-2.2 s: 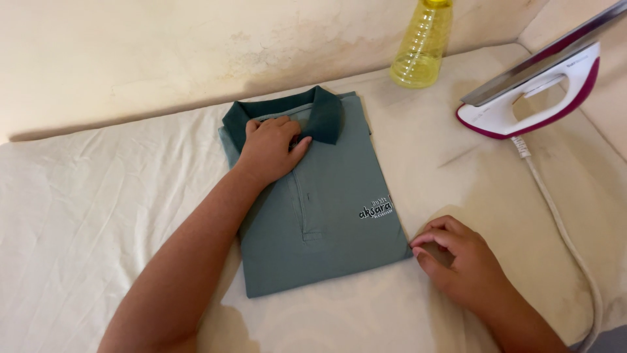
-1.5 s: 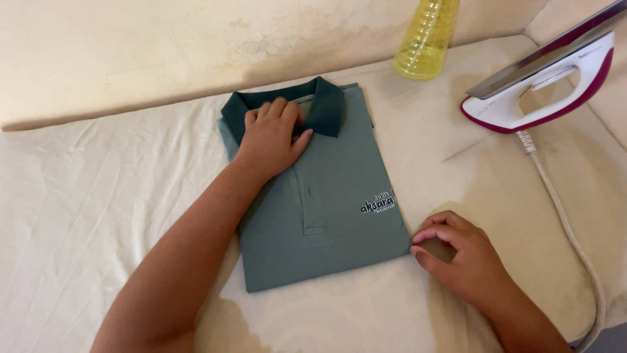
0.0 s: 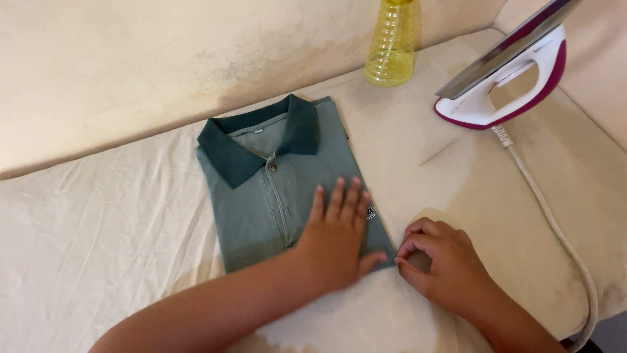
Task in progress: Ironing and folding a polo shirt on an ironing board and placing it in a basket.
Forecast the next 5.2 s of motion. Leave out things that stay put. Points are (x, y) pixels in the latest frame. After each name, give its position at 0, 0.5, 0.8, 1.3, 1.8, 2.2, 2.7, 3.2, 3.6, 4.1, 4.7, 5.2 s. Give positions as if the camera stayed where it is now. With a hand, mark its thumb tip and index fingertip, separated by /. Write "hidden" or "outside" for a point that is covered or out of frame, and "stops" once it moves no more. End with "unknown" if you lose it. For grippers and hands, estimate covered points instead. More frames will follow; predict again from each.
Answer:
folded green polo shirt: (292, 198) (290, 204) (292, 203) (292, 204) (296, 210) (293, 205) (291, 217) (298, 211) (294, 215) (292, 213) (288, 205) (278, 196)
left hand: (387, 252)/(368, 192) outside/(397, 259) outside/(403, 264) (400, 316)/(411, 272) (395, 309)/(412, 281) (350, 285)/(360, 263) (184, 155)/(187, 147) (186, 154)/(186, 154) (186, 160)/(181, 158) (183, 170)/(177, 157) (187, 176)/(172, 159) (196, 204)/(191, 197)
right hand: (400, 265)/(400, 264) (405, 259)/(401, 255) (397, 213)/(384, 185) (291, 194)/(316, 144) (313, 126)/(320, 109) (326, 114)/(325, 108) (325, 120)/(328, 116) (332, 105)/(332, 99) (330, 119)/(337, 109) (335, 116)/(333, 113) (330, 134)/(338, 131) (329, 136)/(334, 140)

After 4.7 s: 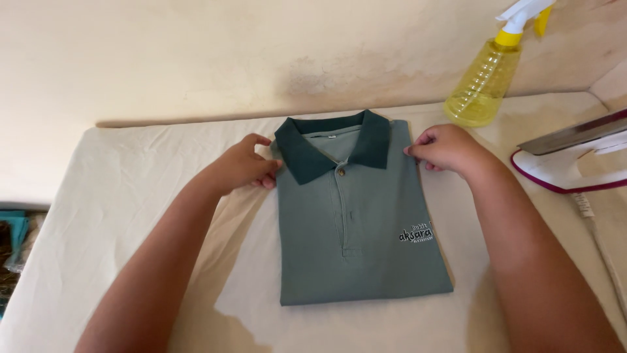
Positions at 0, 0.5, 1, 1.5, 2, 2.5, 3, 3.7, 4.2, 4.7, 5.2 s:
folded green polo shirt: (357, 210) (350, 200) (349, 197) (354, 197) (359, 197) (358, 196) (358, 197) (364, 199) (355, 203) (360, 213) (381, 206)
left hand: (278, 165)/(265, 148) (283, 190)/(276, 184) (291, 222)/(289, 222) (290, 265)/(290, 259) (300, 274)/(291, 269) (298, 269)/(284, 279) (300, 293)/(281, 298) (305, 277)/(289, 296) (308, 287)/(292, 304) (356, 296)/(358, 288) (333, 135)/(304, 147)
right hand: (410, 152)/(416, 151) (408, 154)/(411, 158) (403, 189)/(416, 173) (418, 201)/(425, 174) (429, 224)/(447, 212) (450, 261)/(451, 266) (445, 262)/(451, 270) (443, 239)/(461, 243) (433, 249)/(463, 248) (463, 212)/(457, 215) (447, 237)/(428, 222)

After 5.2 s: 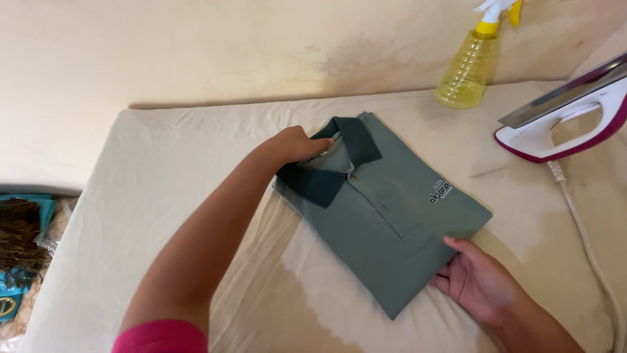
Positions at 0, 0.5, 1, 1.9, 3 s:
folded green polo shirt: (380, 209) (381, 213) (310, 200) outside outside
left hand: (333, 141)/(306, 152) (340, 144)/(326, 145) (202, 143)/(199, 147) outside outside
right hand: (445, 239)/(427, 225) (442, 240)/(427, 231) (400, 186)/(386, 168) outside outside

